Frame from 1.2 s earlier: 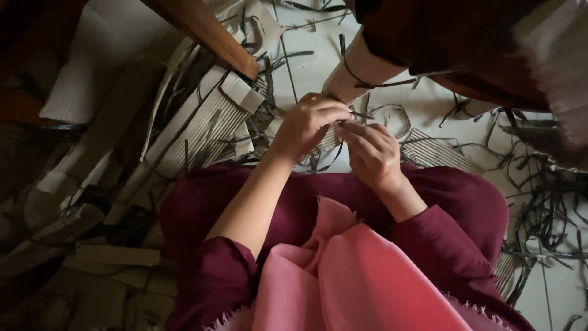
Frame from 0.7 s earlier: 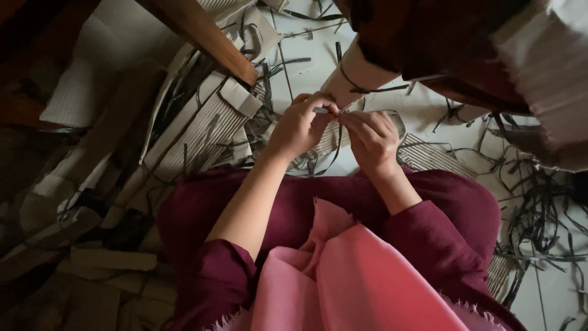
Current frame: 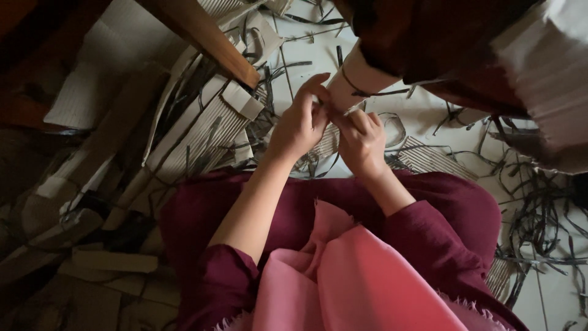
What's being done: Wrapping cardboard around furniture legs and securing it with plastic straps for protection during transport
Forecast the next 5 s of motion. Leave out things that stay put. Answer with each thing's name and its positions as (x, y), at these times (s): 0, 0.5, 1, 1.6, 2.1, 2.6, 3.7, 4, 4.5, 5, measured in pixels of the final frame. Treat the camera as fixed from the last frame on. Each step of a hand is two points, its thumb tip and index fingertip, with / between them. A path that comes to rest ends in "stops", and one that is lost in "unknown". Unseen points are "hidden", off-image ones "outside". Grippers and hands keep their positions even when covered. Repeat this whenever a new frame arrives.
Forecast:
black plastic strap: (331, 114) (332, 123) (336, 123) (343, 125) (341, 113) (341, 115) (340, 120) (335, 113) stops
left hand: (327, 105)/(327, 77) (331, 125)/(330, 125) (324, 117)/(324, 119) (343, 124)/(340, 121) (335, 111)/(330, 109) (332, 113)/(336, 113) (341, 116)/(336, 112) (333, 111)/(317, 101) (327, 122)/(313, 96) (328, 118)/(303, 89)
right hand: (341, 116)/(333, 117) (338, 121)/(335, 121) (344, 121)/(340, 125) (352, 110)/(359, 111) (360, 106)/(359, 110) (353, 127)/(349, 127) (345, 118)/(342, 119) (346, 116)/(336, 115) stops

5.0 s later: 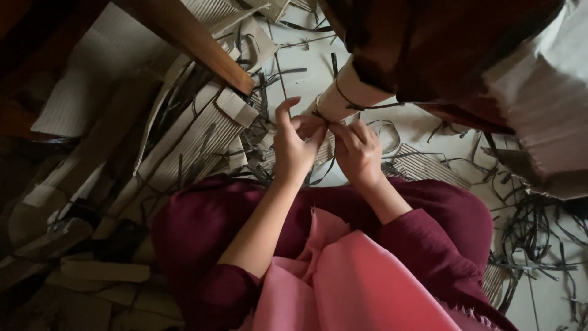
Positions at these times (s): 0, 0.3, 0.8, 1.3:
left hand: (324, 128)/(299, 100) (326, 128)/(308, 110) (326, 129)/(307, 111) (318, 131)/(303, 119)
right hand: (341, 126)/(331, 126) (339, 126)/(334, 128) (334, 128)/(336, 126) (345, 145)/(354, 156)

